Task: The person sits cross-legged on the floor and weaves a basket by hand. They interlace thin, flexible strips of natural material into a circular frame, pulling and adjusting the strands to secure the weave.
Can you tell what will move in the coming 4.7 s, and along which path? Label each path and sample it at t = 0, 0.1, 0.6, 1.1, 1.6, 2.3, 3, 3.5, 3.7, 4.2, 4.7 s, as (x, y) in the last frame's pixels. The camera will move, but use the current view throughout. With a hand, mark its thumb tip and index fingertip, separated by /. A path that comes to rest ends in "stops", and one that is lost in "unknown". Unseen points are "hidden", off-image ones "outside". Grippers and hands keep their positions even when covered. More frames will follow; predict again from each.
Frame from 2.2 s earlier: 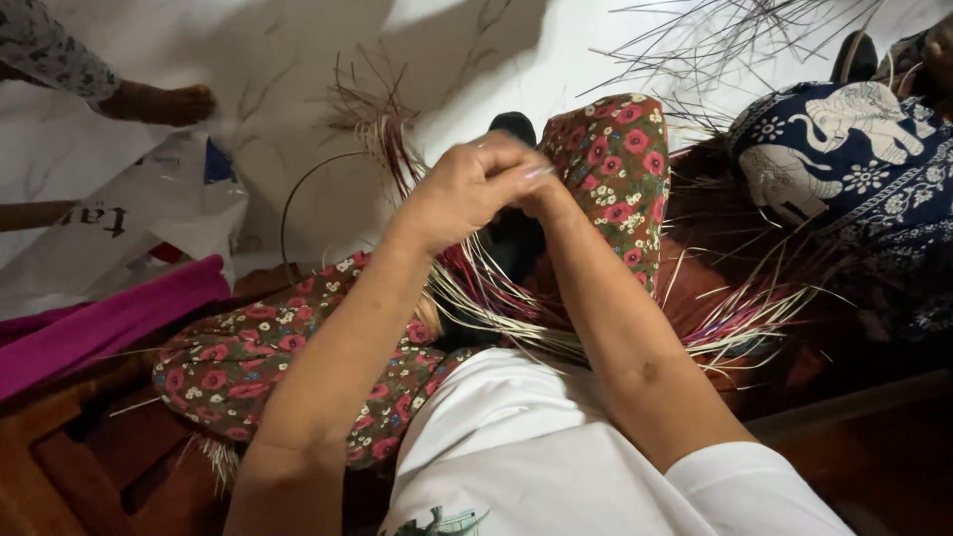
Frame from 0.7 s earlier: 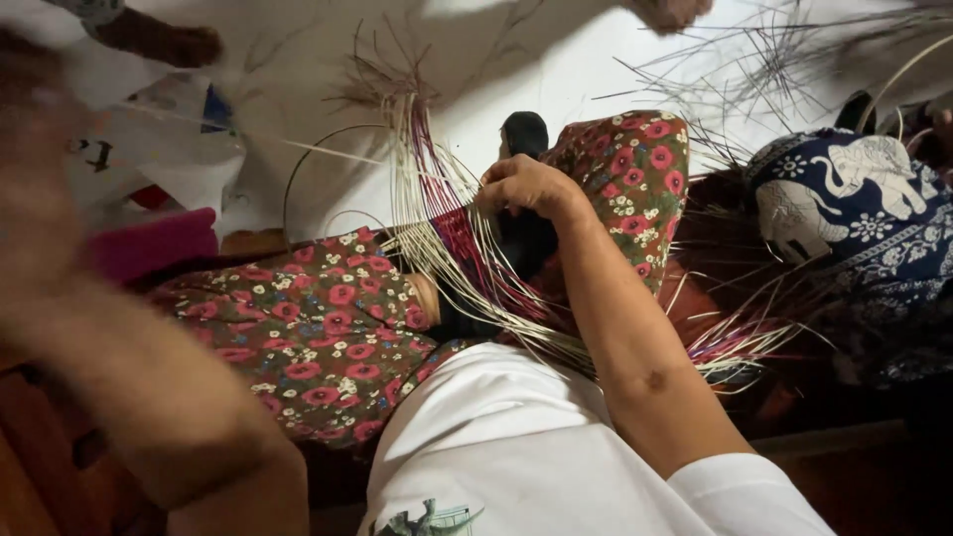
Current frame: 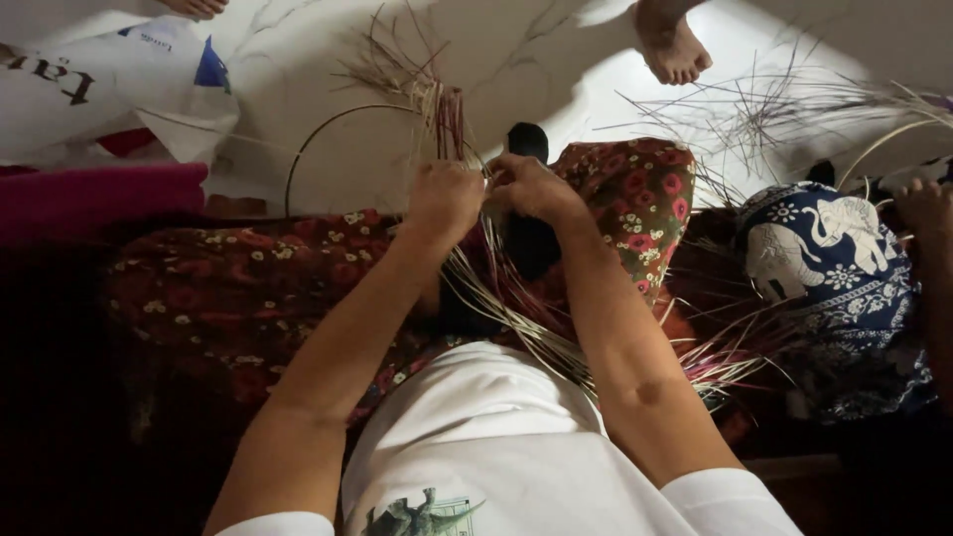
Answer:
partly woven basket of cream and red strips on a hoop frame: (459, 208) (460, 208) (447, 205) (445, 204) (462, 195) stops
left hand: (477, 188)/(467, 194) (481, 190)/(472, 192) (391, 205)/(383, 204) (394, 216)/(398, 214) (412, 218)/(405, 217) (380, 181)/(379, 194) (400, 245)/(398, 240) (110, 176)/(94, 182) unknown
right hand: (488, 198)/(483, 177) (489, 195)/(484, 173) (490, 189)/(489, 180) (490, 188)/(490, 188) (489, 178)/(495, 173) (504, 173)/(510, 167) (502, 174)/(507, 170) (511, 176)/(508, 184) (507, 169)/(508, 169) (510, 183)/(507, 171) (527, 215)/(511, 159)

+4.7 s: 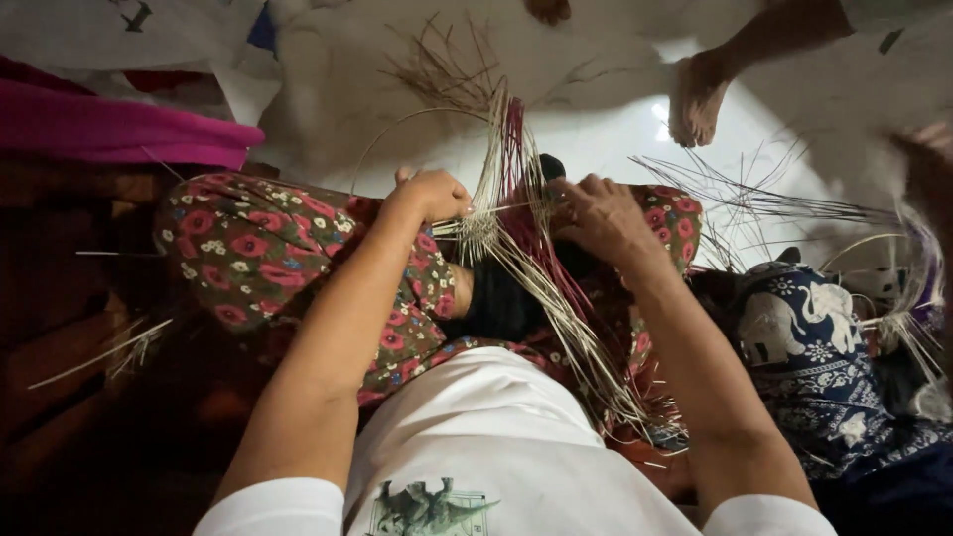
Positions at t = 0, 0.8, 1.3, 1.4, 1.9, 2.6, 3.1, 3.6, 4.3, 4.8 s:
partly woven basket of cream and red strips on a hoop frame: (500, 205) (490, 199) (486, 184) (484, 187) (471, 170) stops
left hand: (471, 208)/(472, 207) (459, 199)/(441, 198) (465, 205)/(452, 201) (463, 204)/(455, 201) (434, 192)/(442, 192) (450, 204)/(434, 170) (441, 197)/(441, 189) (443, 194)/(441, 201) (442, 201)/(451, 208) (439, 202)/(437, 206)
right hand: (557, 238)/(555, 184) (491, 51)/(472, 43) (531, 211)/(544, 204) (519, 221)/(543, 202) (474, 216)/(479, 205) (450, 223)/(460, 214) (462, 216)/(469, 207) (450, 219)/(464, 209) (481, 210)/(487, 205) (471, 215)/(483, 207)

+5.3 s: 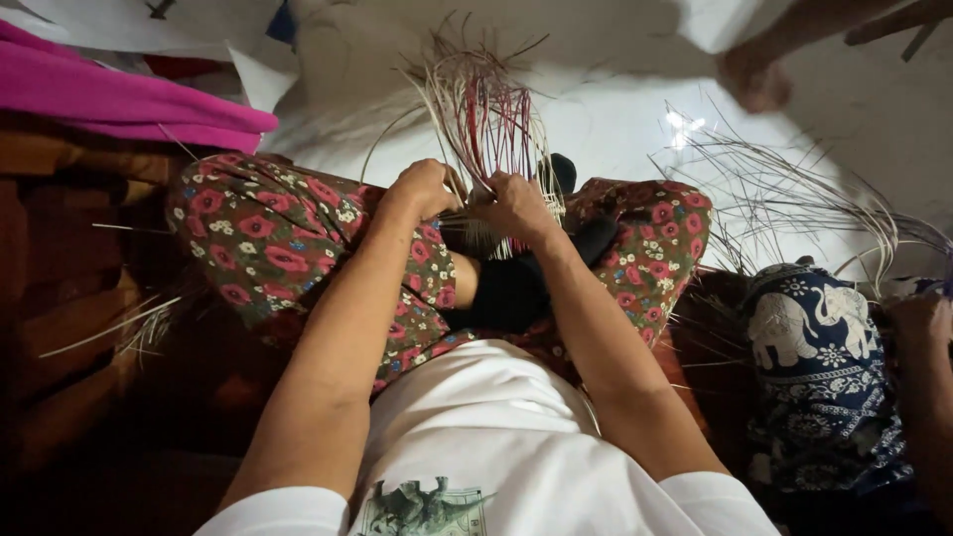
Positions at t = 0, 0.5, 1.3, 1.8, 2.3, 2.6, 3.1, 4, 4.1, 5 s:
left hand: (452, 207)/(455, 199) (454, 199)/(449, 191) (455, 205)/(450, 189) (451, 199)/(452, 196) (460, 201)/(460, 205) (464, 205)/(458, 200) (465, 198)/(460, 200) (468, 211)/(464, 210) (467, 209)/(464, 209) (470, 198)/(466, 201)
right hand: (465, 212)/(484, 206) (466, 194)/(481, 200) (481, 213)/(496, 211) (475, 210)/(489, 216) (480, 204)/(495, 203) (481, 208)/(496, 204) (481, 210)/(497, 205) (489, 200)/(507, 198) (487, 193)/(508, 193) (490, 211)/(501, 199)

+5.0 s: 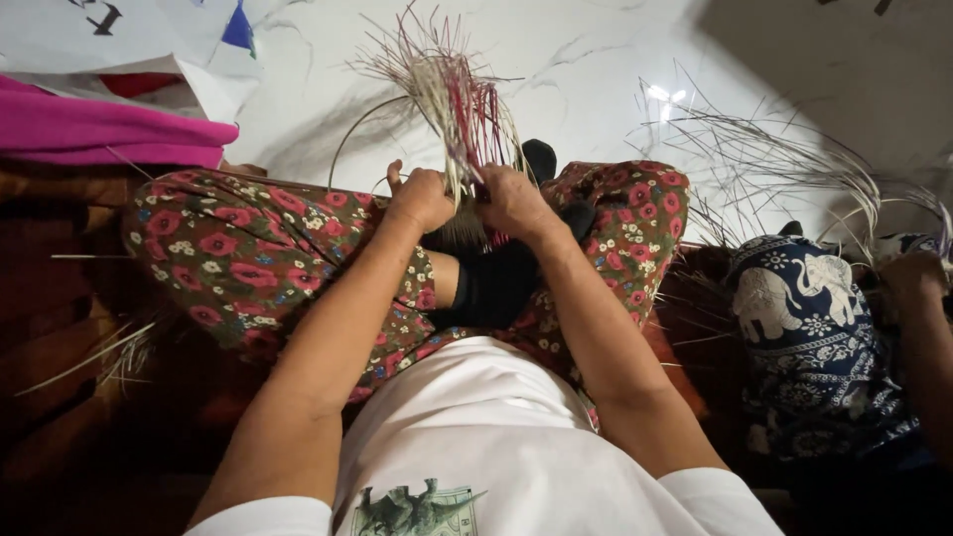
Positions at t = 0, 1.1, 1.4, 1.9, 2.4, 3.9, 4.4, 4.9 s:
right hand: (468, 207)/(479, 194) (478, 212)/(487, 207) (474, 189)/(491, 191) (462, 211)/(482, 198) (473, 200)/(497, 192) (472, 197)/(495, 191) (472, 184)/(490, 181) (474, 188)/(498, 190)

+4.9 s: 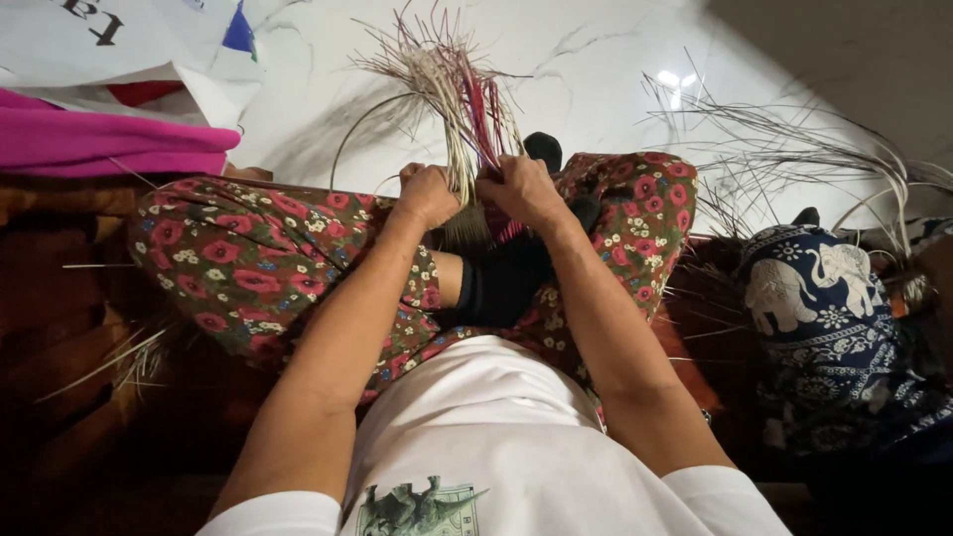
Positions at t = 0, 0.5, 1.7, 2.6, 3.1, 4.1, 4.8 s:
left hand: (464, 190)/(448, 196) (470, 192)/(452, 194) (449, 196)/(448, 200) (458, 201)/(463, 200) (471, 183)/(464, 202) (468, 199)/(467, 195) (468, 197)/(465, 194)
right hand: (473, 187)/(498, 187) (477, 183)/(494, 184) (474, 205)/(497, 193) (488, 211)/(509, 204) (482, 198)/(501, 195) (485, 192)/(512, 194) (490, 196)/(512, 195)

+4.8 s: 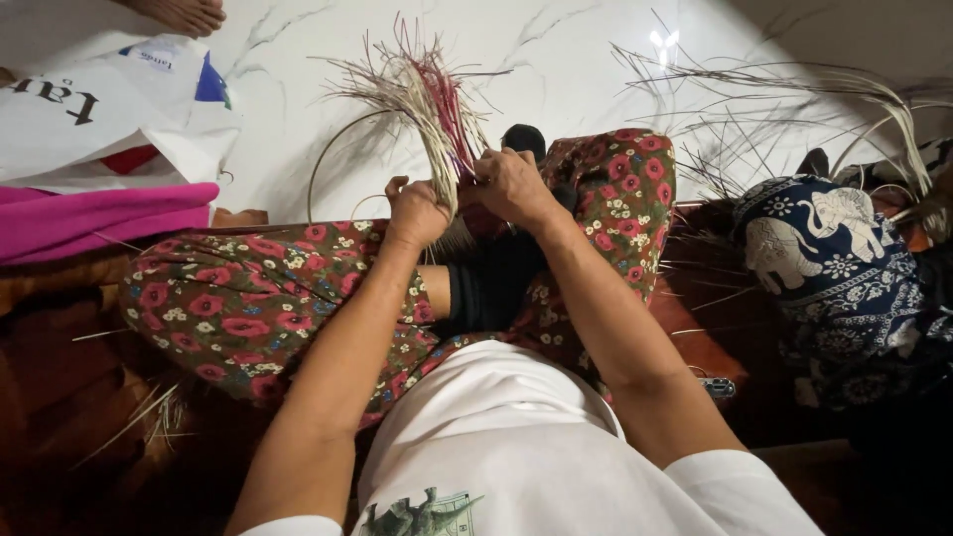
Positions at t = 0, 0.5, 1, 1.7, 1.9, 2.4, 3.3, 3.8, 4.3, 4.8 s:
partly woven basket of cream and red strips on a hoop frame: (447, 155) (455, 151) (456, 150) (463, 147) stops
right hand: (460, 199)/(484, 194) (470, 186)/(488, 185) (467, 182)/(486, 179) (478, 179)/(487, 182) (478, 188)/(490, 189) (481, 174)/(486, 177) (496, 184)/(493, 183) (494, 175)/(494, 178) (498, 176)/(503, 176) (499, 185)/(506, 184)

